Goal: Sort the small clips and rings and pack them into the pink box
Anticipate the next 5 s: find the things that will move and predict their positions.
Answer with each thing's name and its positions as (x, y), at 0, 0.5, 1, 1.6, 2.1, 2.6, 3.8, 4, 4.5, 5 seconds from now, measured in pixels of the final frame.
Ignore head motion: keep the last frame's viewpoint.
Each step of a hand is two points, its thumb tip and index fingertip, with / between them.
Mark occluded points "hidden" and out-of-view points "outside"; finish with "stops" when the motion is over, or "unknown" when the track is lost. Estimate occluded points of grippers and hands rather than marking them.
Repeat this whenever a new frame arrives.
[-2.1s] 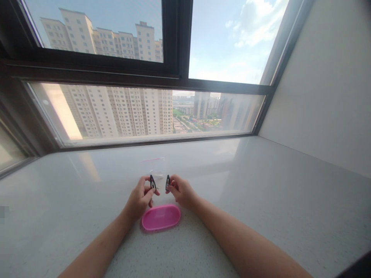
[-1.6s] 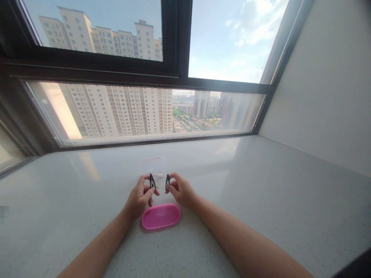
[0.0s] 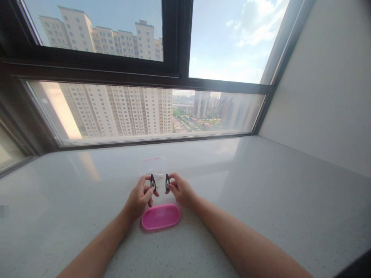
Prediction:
left hand: (155, 188)/(155, 181) (155, 188)/(154, 181) (155, 187)/(155, 181) (152, 185)/(151, 176) (153, 185)/(150, 170) (153, 185)/(151, 171) stops

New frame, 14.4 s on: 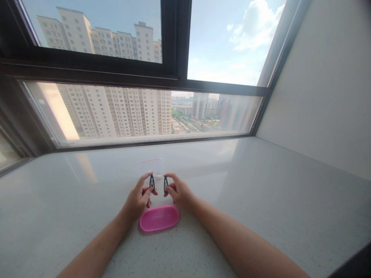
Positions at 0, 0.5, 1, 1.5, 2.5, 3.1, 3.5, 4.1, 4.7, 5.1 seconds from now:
left hand: (153, 188)/(153, 173) (153, 187)/(152, 174) (154, 187)/(155, 175) (154, 189)/(155, 176) (156, 189)/(155, 178) (155, 189)/(155, 180) (155, 188)/(154, 180) (156, 187)/(154, 189) stops
right hand: (168, 190)/(164, 178) (169, 191)/(165, 181) (164, 187)/(165, 187) (164, 190)/(160, 184) (163, 189)/(162, 191) (163, 190)/(162, 187) stops

